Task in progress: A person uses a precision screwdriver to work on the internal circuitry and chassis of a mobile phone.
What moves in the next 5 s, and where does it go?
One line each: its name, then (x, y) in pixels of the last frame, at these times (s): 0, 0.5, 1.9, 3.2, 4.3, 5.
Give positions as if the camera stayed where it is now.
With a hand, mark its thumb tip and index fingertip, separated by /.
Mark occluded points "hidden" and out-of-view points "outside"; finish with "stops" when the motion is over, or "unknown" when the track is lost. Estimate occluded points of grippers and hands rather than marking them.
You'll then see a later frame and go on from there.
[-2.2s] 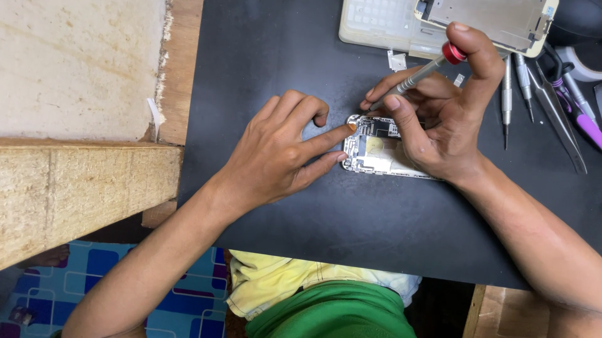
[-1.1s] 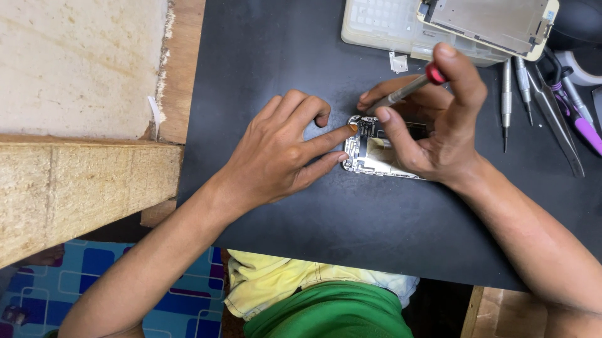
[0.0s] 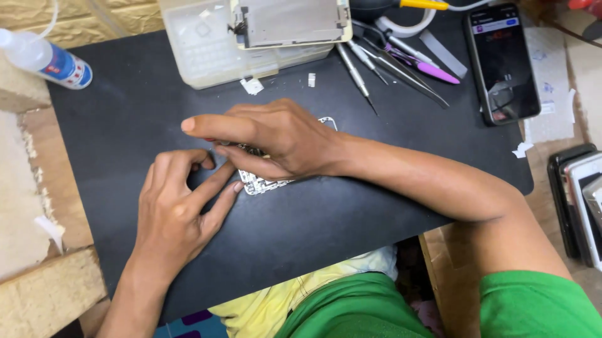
silver precision screwdriver with red cap: (222, 146) (227, 139) (237, 123) (234, 122) (217, 125) (232, 140)
left hand: (236, 180)/(231, 165) (247, 185)/(237, 166) stops
right hand: (224, 147)/(196, 126) (218, 146)/(199, 116) (231, 134)/(230, 99) (234, 132)/(227, 101) (219, 130)/(210, 106) (235, 137)/(225, 133)

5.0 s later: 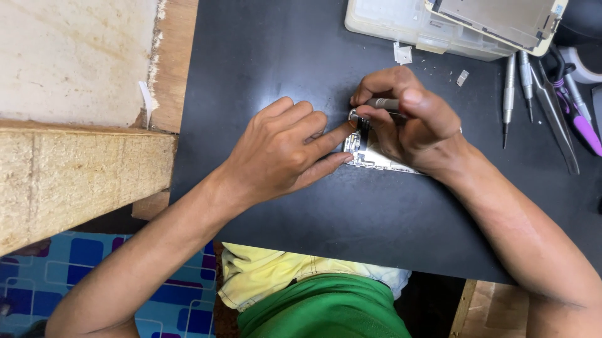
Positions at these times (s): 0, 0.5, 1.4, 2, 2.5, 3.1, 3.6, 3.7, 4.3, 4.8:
silver precision screwdriver with red cap: (385, 104) (429, 73) (404, 59) (395, 62) (449, 41) (442, 40) (428, 88) (421, 92) (404, 105) (391, 112)
left hand: (351, 154)/(348, 126) (349, 153)/(350, 125) (357, 157)/(350, 114) (358, 158)/(349, 115) (357, 155)/(351, 117) (356, 155)/(352, 116) (359, 171)/(353, 115) stops
right hand: (373, 101)/(407, 96) (403, 75)/(470, 41) (386, 61)/(440, 27) (378, 62)/(426, 33) (425, 35)/outside (421, 33)/outside (402, 88)/(480, 51) (392, 97)/(464, 65) (375, 116)/(438, 89) (373, 121)/(418, 100)

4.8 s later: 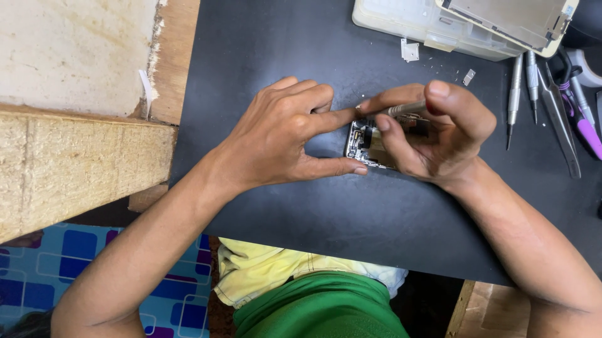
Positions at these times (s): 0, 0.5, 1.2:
silver precision screwdriver with red cap: (403, 110) (396, 111) (447, 25)
right hand: (382, 118)/(433, 98) (375, 117)/(426, 94) (431, 23)/outside

